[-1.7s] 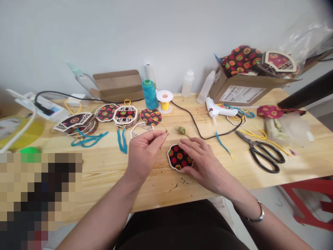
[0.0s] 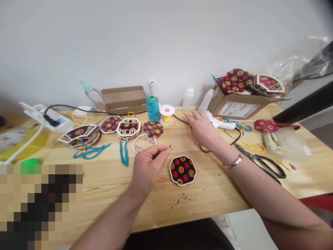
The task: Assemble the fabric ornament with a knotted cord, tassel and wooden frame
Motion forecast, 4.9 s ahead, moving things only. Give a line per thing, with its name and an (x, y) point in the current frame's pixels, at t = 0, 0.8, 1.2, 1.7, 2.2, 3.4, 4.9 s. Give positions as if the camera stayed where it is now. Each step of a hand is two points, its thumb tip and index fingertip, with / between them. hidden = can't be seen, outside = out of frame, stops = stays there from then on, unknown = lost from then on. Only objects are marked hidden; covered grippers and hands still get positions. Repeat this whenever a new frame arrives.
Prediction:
black patterned fabric pouch: (183, 170) (181, 163) (181, 153) (180, 153) (180, 153) (179, 149) (180, 150)
open wooden outline frame: (183, 170) (182, 162) (182, 152) (182, 147) (183, 133) stops
thin yellow knotted cord: (170, 147) (169, 146) (169, 146) (170, 146) (174, 149) (180, 152) (179, 155)
left hand: (171, 150)/(172, 150) (171, 149)/(173, 150) (170, 149)/(173, 150) (171, 149)/(172, 150) (174, 152)/(177, 153) (179, 155)/(183, 155) (179, 155)/(184, 156)
right hand: (193, 123)/(185, 115) (186, 173)/(175, 152) (185, 161)/(176, 141) (185, 157)/(178, 137) (184, 143)/(183, 129) (186, 160)/(183, 163) (186, 159)/(186, 163)

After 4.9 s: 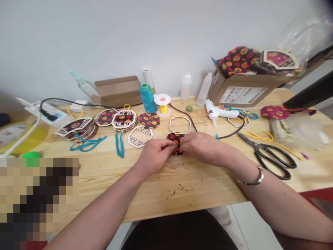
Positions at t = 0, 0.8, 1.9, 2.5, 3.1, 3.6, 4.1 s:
white hot glue gun: (215, 112) (215, 112) (215, 112) (215, 112) (211, 106) (212, 111) (218, 110)
left hand: (175, 146)/(180, 147) (176, 146)/(180, 147) (176, 148)/(179, 150) (174, 152)/(181, 154) stops
right hand: (182, 150)/(182, 155) (183, 151)/(185, 156) (184, 147)/(183, 150) (183, 147)/(182, 149) (214, 118)/(209, 120) (225, 113)/(221, 113) (232, 113)/(223, 108)

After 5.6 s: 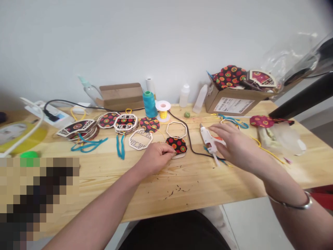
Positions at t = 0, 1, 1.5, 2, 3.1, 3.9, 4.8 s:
thin yellow knotted cord: (175, 151) (175, 152) (176, 154) (177, 152) (180, 142) (177, 146) (177, 148)
left hand: (174, 153)/(177, 156) (174, 153)/(180, 155) (175, 158)/(177, 156) (174, 152)/(178, 153) (172, 149)/(173, 151) stops
right hand: (213, 142)/(205, 135) (178, 152)/(180, 156) (185, 150)/(184, 156) (184, 156)/(183, 161) (193, 136)/(190, 140) (183, 144)/(181, 148) (181, 148)/(179, 151)

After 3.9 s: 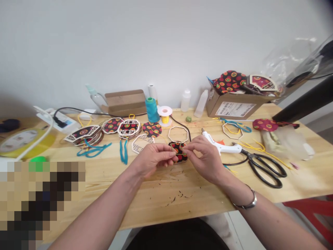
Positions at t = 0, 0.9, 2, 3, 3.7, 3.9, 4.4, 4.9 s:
thin yellow knotted cord: (179, 151) (180, 153) (179, 154) (177, 158) (180, 156) stops
left hand: (177, 154)/(176, 154) (177, 154)/(176, 155) (178, 153)/(176, 154) (175, 148)/(177, 138) (179, 157)/(187, 152) (178, 156)/(185, 153) (178, 156)/(183, 159) (178, 156)/(180, 161)
right hand: (186, 149)/(183, 153) (183, 153)/(181, 156) (183, 154)/(182, 159) stops

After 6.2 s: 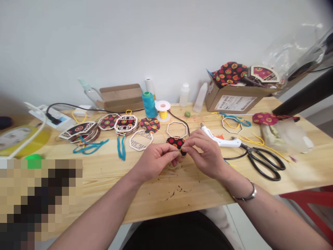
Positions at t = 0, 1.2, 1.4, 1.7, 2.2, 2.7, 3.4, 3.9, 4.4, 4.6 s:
thin yellow knotted cord: (181, 151) (181, 151) (182, 149) (182, 149) (180, 149) (180, 149) (177, 148) (173, 154) stops
left hand: (180, 153)/(182, 160) (181, 153)/(186, 148) (181, 151)/(184, 149) (181, 150)/(183, 148) (181, 149)/(180, 152) (180, 150)/(179, 153) (176, 147)/(176, 152) (175, 150)/(174, 154) (174, 151)/(175, 156) (174, 151)/(175, 156)
right hand: (185, 146)/(184, 151) (186, 146)/(184, 152) (186, 145)/(185, 151) (185, 145)/(185, 151) (184, 146)/(184, 151) (185, 146)/(184, 152) (186, 142)/(183, 145) (182, 154)/(184, 155) stops

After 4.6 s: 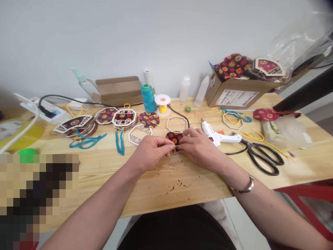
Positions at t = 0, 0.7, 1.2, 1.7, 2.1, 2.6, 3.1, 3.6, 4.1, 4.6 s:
thin yellow knotted cord: (173, 150) (174, 149) (164, 141) (167, 144) (168, 146) (166, 149) (166, 153) stops
white hot glue gun: (215, 136) (215, 136) (215, 136) (215, 136) (215, 136) (216, 137) (224, 151) (213, 161) (208, 159) (209, 159)
left hand: (174, 145)/(175, 151) (174, 150)/(179, 154) (174, 150)/(177, 155) (174, 152)/(174, 155) (176, 152)/(174, 157) (174, 154)/(175, 160) (175, 155)/(176, 159) stops
right hand: (180, 150)/(180, 151) (179, 146)/(179, 149) (179, 145)/(180, 149) (180, 146)/(180, 149) (205, 140)/(197, 140) (223, 141)/(216, 138) (218, 155)/(216, 151) (208, 167)/(215, 165) (205, 166)/(212, 162) (207, 164)/(213, 162)

